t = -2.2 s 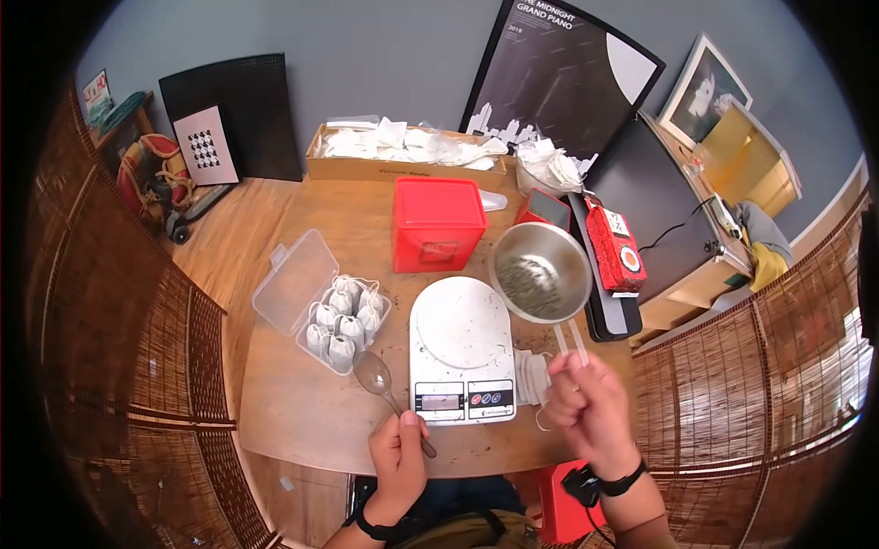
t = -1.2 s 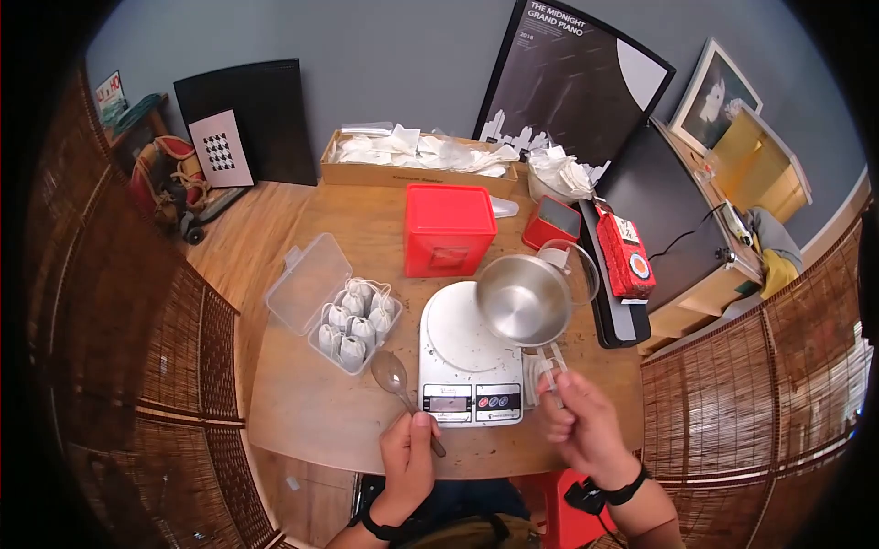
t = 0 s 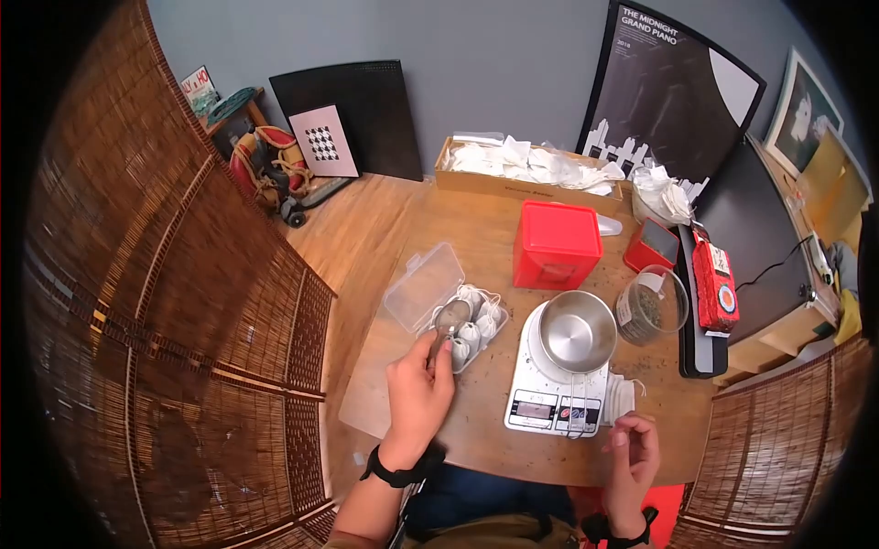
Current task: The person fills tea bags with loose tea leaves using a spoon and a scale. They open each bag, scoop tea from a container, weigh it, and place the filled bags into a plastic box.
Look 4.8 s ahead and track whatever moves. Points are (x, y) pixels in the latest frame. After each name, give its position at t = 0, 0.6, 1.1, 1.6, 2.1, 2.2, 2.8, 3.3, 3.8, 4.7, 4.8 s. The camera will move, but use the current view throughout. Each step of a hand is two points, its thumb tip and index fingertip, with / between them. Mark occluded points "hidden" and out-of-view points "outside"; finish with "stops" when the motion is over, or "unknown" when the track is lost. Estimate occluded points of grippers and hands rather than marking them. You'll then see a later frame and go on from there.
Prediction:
metal spoon: (442, 336) (491, 388) (598, 436) (611, 460) (591, 470) (589, 464) (581, 467) (573, 464) (570, 465) (567, 435) (553, 428)
white drawstring tea bag: (457, 351) (526, 387) (617, 439) (616, 457) (608, 456) (603, 453) (594, 457) (589, 458) (595, 462) (695, 332) (699, 307)
left hand: (445, 345)/(442, 342) (513, 389)/(511, 382) (620, 444)/(616, 438) (605, 458)/(611, 450) (601, 465)/(602, 454) (604, 462)/(604, 450) (596, 462)/(597, 456) (587, 464)/(591, 457) (590, 472)/(596, 448) (599, 448)/(593, 400) (586, 440)/(577, 397)
right hand: (616, 432)/(619, 422) (597, 445)/(606, 437) (632, 450)/(643, 439) (633, 463)/(642, 457) (621, 464)/(629, 458) (613, 465)/(621, 458) (610, 464)/(615, 456) (604, 463)/(611, 454) (613, 465)/(617, 459) (706, 345)/(704, 327) (703, 318)/(704, 302)

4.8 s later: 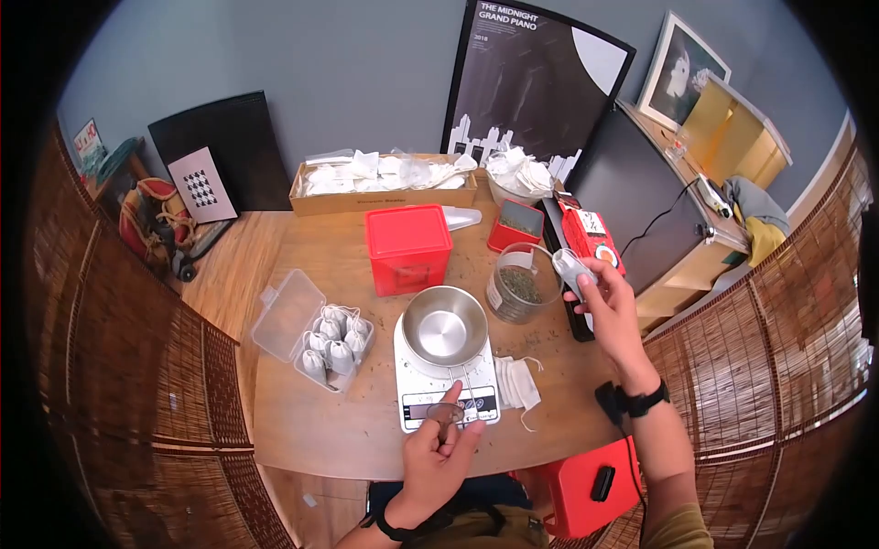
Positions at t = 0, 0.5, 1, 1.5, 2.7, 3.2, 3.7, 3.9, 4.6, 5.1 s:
metal spoon: (444, 424) (414, 419) (413, 423) (413, 428) (414, 431) (327, 393) (343, 343) (338, 339) (396, 404) (477, 443)
white drawstring tea bag: (571, 272) (540, 258) (536, 265) (530, 281) (545, 271) (546, 275) (551, 279) (553, 280) (542, 379) (548, 381)
white drawstring tea bag: (341, 357) (341, 357) (341, 357) (341, 357) (341, 357) (341, 357) (369, 369) (381, 374) (431, 392) (489, 413)
left hand: (481, 428)/(459, 388) (445, 422)/(423, 387) (437, 421)/(419, 390) (436, 424)/(421, 396) (436, 427)/(422, 397) (358, 396)/(350, 384) (341, 356)/(332, 350) (339, 354)/(333, 352) (421, 392)/(415, 392) (496, 424)/(491, 416)
right hand: (575, 282)/(575, 266) (548, 257)/(556, 243) (548, 257)/(550, 251) (548, 261)/(551, 255) (551, 270)/(559, 257) (552, 270)/(557, 258) (558, 270)/(562, 264) (561, 274)/(564, 269) (546, 406)/(549, 393) (510, 430)/(520, 409)

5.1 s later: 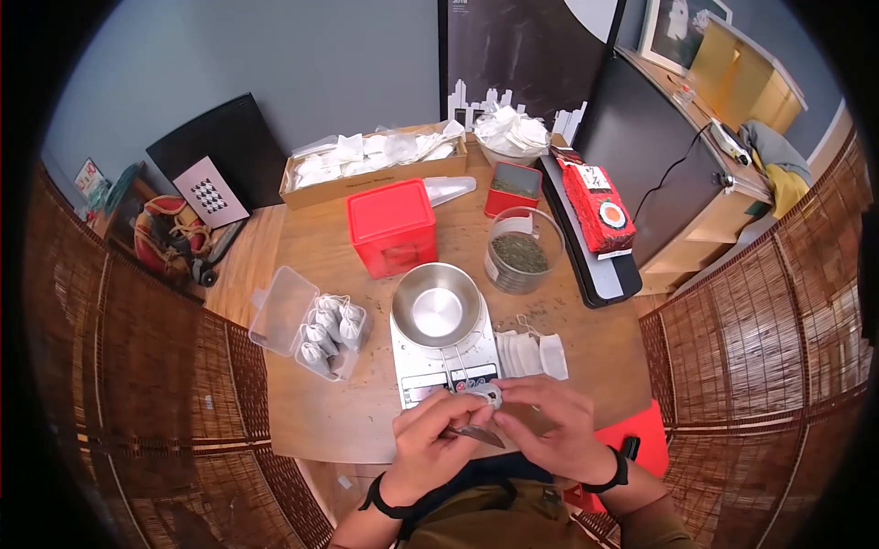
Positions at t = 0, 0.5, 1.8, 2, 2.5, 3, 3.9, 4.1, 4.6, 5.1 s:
metal spoon: (463, 431) (438, 403) (403, 367) (398, 356) (384, 331) (375, 349) (384, 388) stops
white drawstring tea bag: (482, 397) (470, 389) (446, 363) (444, 355) (443, 344) (548, 232) (539, 226) (523, 240) (520, 242) (526, 227)
left hand: (484, 410)/(477, 402) (459, 401)/(459, 381) (436, 368)/(430, 366) (429, 359)/(427, 356) (425, 349)/(424, 333) (412, 359)/(400, 331) (402, 393)/(400, 396) (401, 393)/(398, 395) (404, 397)/(394, 375) (403, 396)/(397, 383)
right hand: (499, 416)/(506, 395) (487, 401)/(490, 386) (459, 370)/(453, 352) (457, 357)/(453, 344) (446, 364)/(451, 323) (548, 243)/(556, 228) (533, 225)/(535, 211) (527, 228)/(529, 220) (528, 226)/(531, 220) (545, 214)/(547, 209)

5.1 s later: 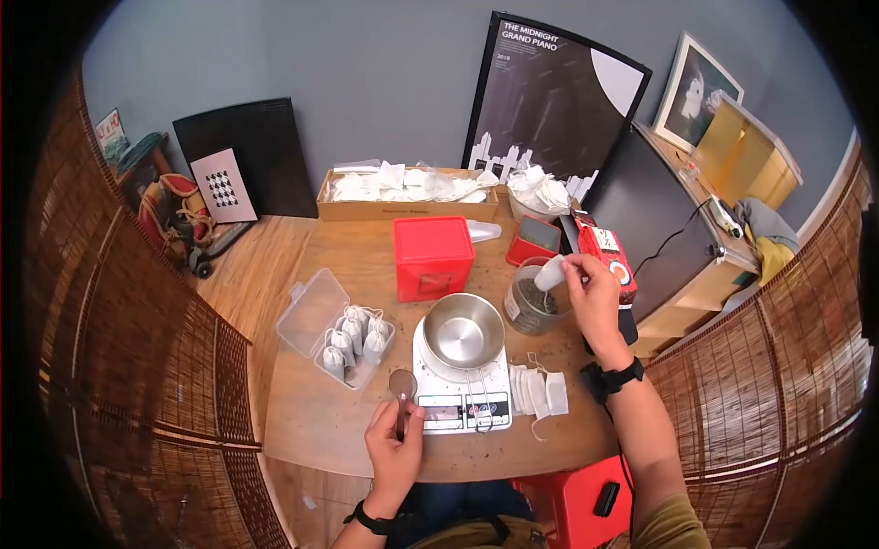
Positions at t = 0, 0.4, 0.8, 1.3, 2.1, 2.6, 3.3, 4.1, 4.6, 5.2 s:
metal spoon: (402, 401) (337, 385) (320, 344) (318, 362) (437, 430) (446, 432) (478, 441) (488, 435) (473, 426) (479, 429)
white drawstring tea bag: (551, 273) (560, 265) (558, 283) (556, 386) stops
white drawstring tea bag: (334, 361) (334, 361) (334, 361) (347, 387) (477, 435) (493, 440) (505, 441) (504, 442) (506, 435) (512, 431)
left hand: (420, 413)/(415, 400) (367, 391)/(360, 380) (333, 360)/(320, 348) (336, 361)/(332, 358) (466, 438)/(460, 426) (484, 442)/(476, 434) (498, 451)/(497, 443) (496, 448)/(495, 440) (490, 444)/(485, 441) (500, 439)/(489, 434)
right hand: (569, 264)/(571, 260) (572, 266)/(574, 262) (581, 280)/(582, 277) (573, 405)/(575, 400) (498, 442)/(500, 428) (509, 443)/(515, 438) (520, 446)/(526, 435) (515, 443)/(520, 437) (519, 436)/(523, 431) (521, 438)/(524, 432)

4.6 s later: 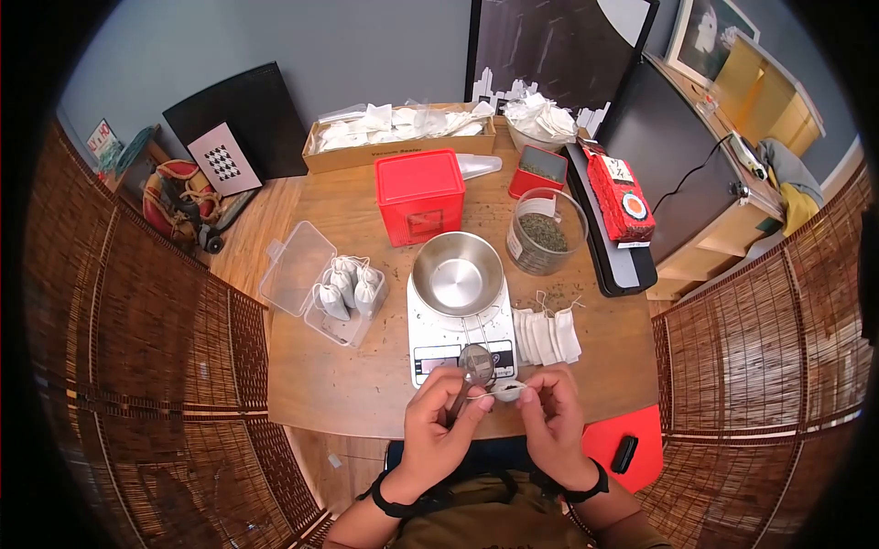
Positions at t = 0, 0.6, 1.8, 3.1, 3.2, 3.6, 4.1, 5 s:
metal spoon: (467, 383) (471, 386) (489, 384) (457, 349) (453, 345) (484, 376) (437, 360) (438, 355)
white drawstring tea bag: (507, 391) (513, 387) (504, 395) (504, 389) (504, 380) (511, 356) (568, 213) (550, 210)
left hand: (486, 403)/(480, 400) (495, 398)/(483, 392) (497, 398)/(491, 391) (489, 385)/(498, 368) (486, 379)/(492, 362) (499, 382)/(492, 369) (461, 364)/(452, 351) (456, 363)/(451, 353)
right hand: (520, 393)/(524, 388) (521, 396)/(525, 389) (507, 401)/(516, 386) (526, 390)/(511, 369) (529, 381)/(516, 363) (533, 364)/(527, 345) (586, 218)/(587, 202) (573, 210)/(571, 200)

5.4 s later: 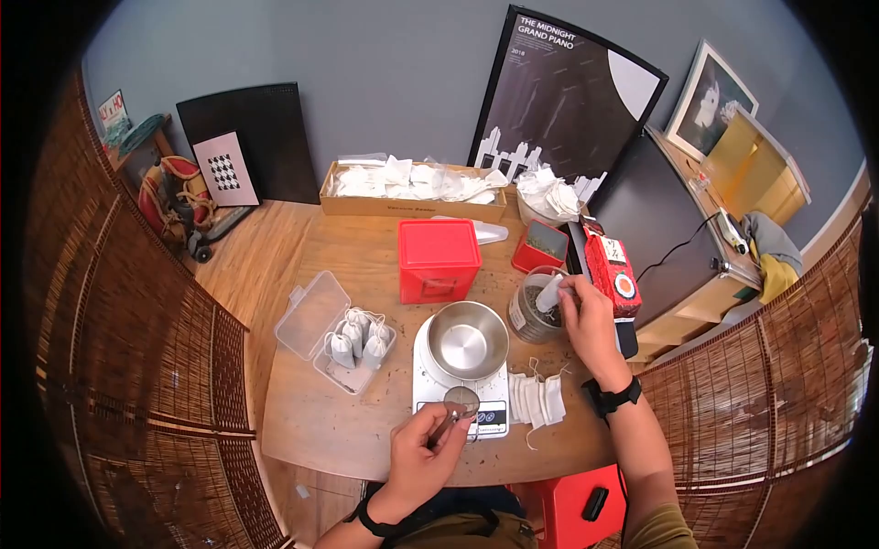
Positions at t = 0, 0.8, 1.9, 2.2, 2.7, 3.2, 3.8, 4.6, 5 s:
metal spoon: (452, 416) (328, 361) (385, 401) (433, 439) (487, 451) (505, 427) (496, 418) stops
white drawstring tea bag: (549, 294) (573, 281) (553, 397) (557, 399) stops
white drawstring tea bag: (342, 350) hidden (412, 401) (467, 438) (513, 449) (507, 441) (497, 428) (498, 432) (495, 435)
left hand: (469, 422)/(463, 417) (353, 373)/(344, 364) (397, 404)/(394, 396) (461, 446)/(454, 438) (504, 456)/(499, 452) (503, 445)/(499, 435) (494, 435)/(492, 432) (495, 433)/(492, 425) (495, 436)/(495, 424)
right hand: (564, 294)/(566, 287) (588, 286)/(590, 282) (565, 419)/(561, 413) (570, 425)/(568, 418) (510, 465)/(525, 443) (513, 452)/(525, 432) (510, 440)/(516, 431) (508, 444)/(514, 434) (505, 442)/(508, 433)

